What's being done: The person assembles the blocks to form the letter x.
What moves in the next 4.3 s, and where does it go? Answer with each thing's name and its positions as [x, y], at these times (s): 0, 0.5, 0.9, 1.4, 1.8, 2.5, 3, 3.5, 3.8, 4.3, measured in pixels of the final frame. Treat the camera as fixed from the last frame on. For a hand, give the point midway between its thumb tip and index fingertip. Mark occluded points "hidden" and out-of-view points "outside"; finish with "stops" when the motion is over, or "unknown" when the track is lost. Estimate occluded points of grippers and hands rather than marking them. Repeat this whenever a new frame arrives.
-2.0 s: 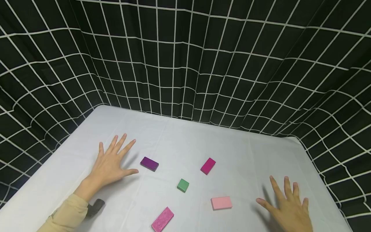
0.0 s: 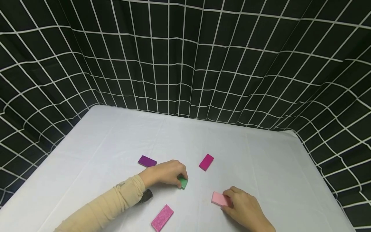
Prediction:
light pink rectangular block: [221, 200] [219, 199] [219, 198] [217, 197] [216, 196] [213, 195] [211, 194] [209, 194] [208, 194] [206, 193]
right hand: [227, 203] [226, 202] [225, 201] [224, 199] [223, 199] [219, 198] [218, 197] [216, 197] [215, 197] [213, 197]

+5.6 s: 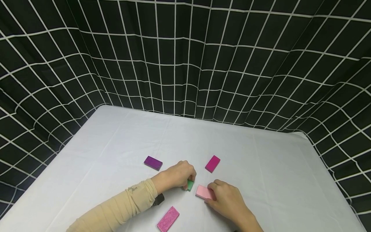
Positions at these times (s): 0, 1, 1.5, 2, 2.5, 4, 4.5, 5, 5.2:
left hand: [193, 186] [193, 186] [193, 186] [193, 186] [194, 186] [179, 205] [173, 216] [172, 221] [172, 221]
right hand: [212, 196] [208, 196] [206, 196] [206, 195] [206, 196] [199, 186] [191, 188] stops

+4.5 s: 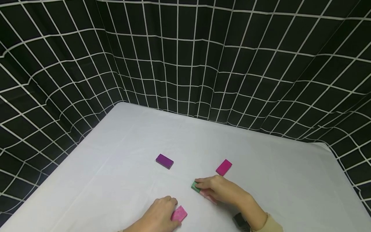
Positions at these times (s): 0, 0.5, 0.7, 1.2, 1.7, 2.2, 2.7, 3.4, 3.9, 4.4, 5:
mottled pink rectangular block: [177, 217] [178, 217] [177, 216] [176, 213] [178, 213] [180, 210] [184, 207] [187, 203] [191, 201] [192, 199] [192, 198]
left hand: [182, 216] [181, 221] [181, 220] [179, 217] [182, 216] [184, 213] [187, 210] [190, 207] [194, 203] [195, 201] [195, 200]

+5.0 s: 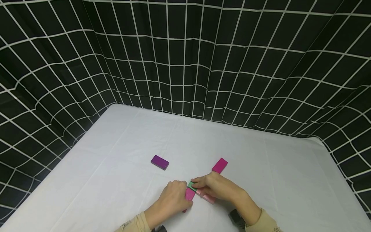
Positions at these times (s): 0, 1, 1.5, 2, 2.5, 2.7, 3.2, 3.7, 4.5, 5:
magenta rectangular block: [220, 166] [220, 166] [220, 166] [220, 166] [219, 169] [219, 169] [218, 169] [214, 167] [206, 164] [203, 165]
right hand: [199, 189] [199, 189] [199, 189] [217, 174] [222, 167] [221, 168] [221, 168] [217, 164] [209, 161] [207, 163]

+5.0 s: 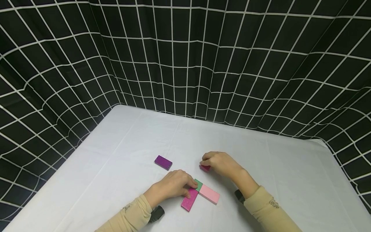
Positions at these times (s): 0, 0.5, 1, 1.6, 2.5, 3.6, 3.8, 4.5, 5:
magenta rectangular block: [206, 166] [205, 168] [205, 171] [204, 173] [202, 175] stops
right hand: [210, 164] [209, 167] [208, 169] [206, 172] [203, 174] [202, 177] stops

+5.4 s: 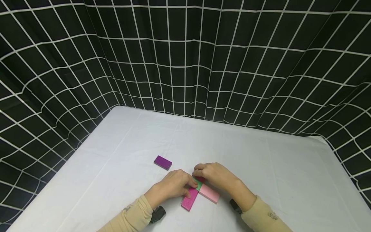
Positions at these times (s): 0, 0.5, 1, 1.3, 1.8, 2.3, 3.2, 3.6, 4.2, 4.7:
left hand: [197, 193] [197, 193] [197, 193] [197, 193] [198, 192] [198, 192] [172, 166] [167, 163] [167, 163] [170, 162]
right hand: [202, 176] [207, 179] [205, 184] stops

